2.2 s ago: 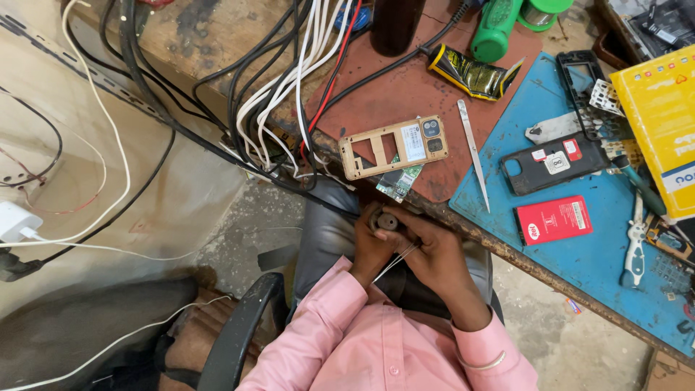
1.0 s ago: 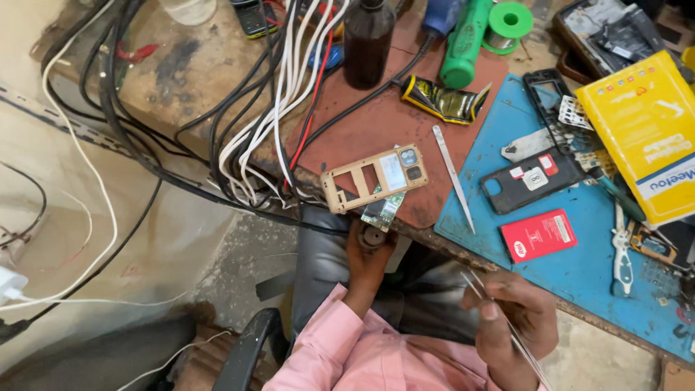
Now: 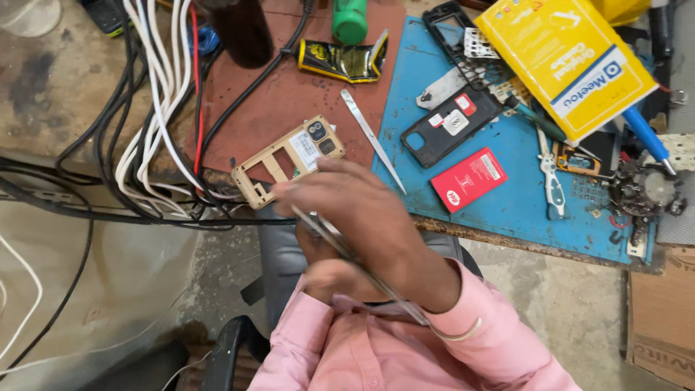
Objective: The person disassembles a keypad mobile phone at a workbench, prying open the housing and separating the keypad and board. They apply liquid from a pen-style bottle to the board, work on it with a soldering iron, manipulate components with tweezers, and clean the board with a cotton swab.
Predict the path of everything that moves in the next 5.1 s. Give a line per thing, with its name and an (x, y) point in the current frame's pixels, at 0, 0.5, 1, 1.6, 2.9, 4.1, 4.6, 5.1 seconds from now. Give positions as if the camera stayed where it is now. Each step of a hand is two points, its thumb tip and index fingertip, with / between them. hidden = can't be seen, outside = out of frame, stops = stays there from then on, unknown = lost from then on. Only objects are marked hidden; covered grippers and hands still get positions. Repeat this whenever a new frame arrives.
metal tweezers: (361, 267) (398, 227) (400, 229) (400, 228) (401, 224) (407, 226) (394, 219) (399, 216)
hot air gun handpiece: (317, 229) (326, 218) (327, 216) stops
left hand: (341, 206)/(324, 180) (349, 207)/(328, 187) (351, 210)/(331, 190) (349, 209)/(329, 189) (353, 208)/(333, 186) (353, 209)/(332, 185) (354, 209)/(334, 189) (353, 209)/(335, 190)
right hand: (315, 275)/(306, 209) (379, 223)/(376, 200) (372, 227)/(360, 203) (372, 228)/(358, 205) (374, 222)/(378, 212) (380, 224)/(381, 211) (388, 217)/(374, 208) (384, 211)/(377, 201)

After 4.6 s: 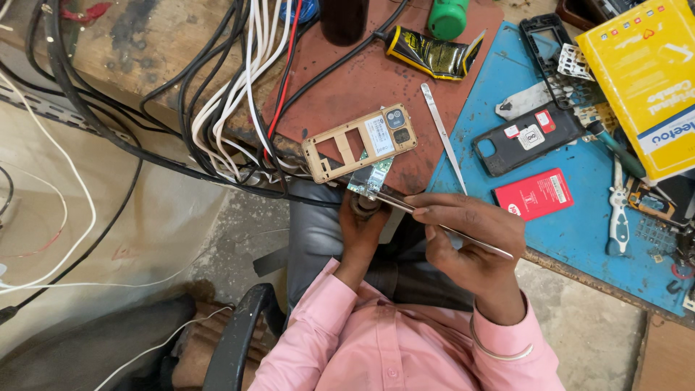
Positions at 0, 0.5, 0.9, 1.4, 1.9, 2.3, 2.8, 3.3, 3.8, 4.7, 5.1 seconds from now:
metal tweezers: (441, 224) (446, 222) (450, 231) (443, 234) stops
right hand: (434, 220)/(424, 208) (431, 214)/(428, 202) (419, 218)/(423, 206) (413, 220)/(418, 210) stops

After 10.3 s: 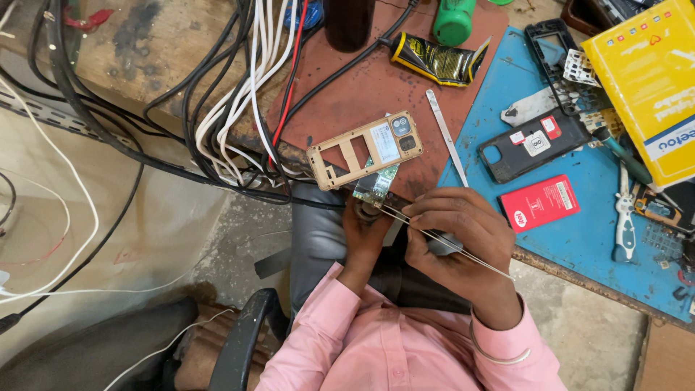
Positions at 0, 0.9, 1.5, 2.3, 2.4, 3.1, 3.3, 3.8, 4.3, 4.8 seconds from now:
right hand: (411, 222)/(418, 219) (411, 222)/(418, 219) (412, 221)/(420, 220) (416, 223)/(425, 217) (418, 223)/(425, 218) (423, 216)/(430, 197) (422, 226)/(431, 209) (410, 229)/(428, 218) stops

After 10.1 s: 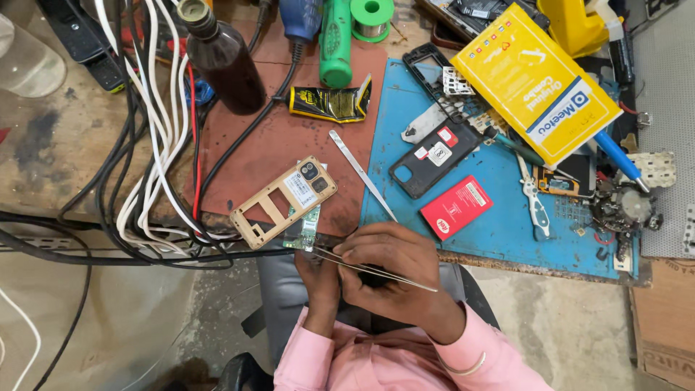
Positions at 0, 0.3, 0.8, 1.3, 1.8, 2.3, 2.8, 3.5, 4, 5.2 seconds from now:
metal tweezers: (375, 270) (374, 271) (388, 266) (383, 264) (381, 263) (381, 263) (382, 263) (383, 275) (382, 268) (381, 265)

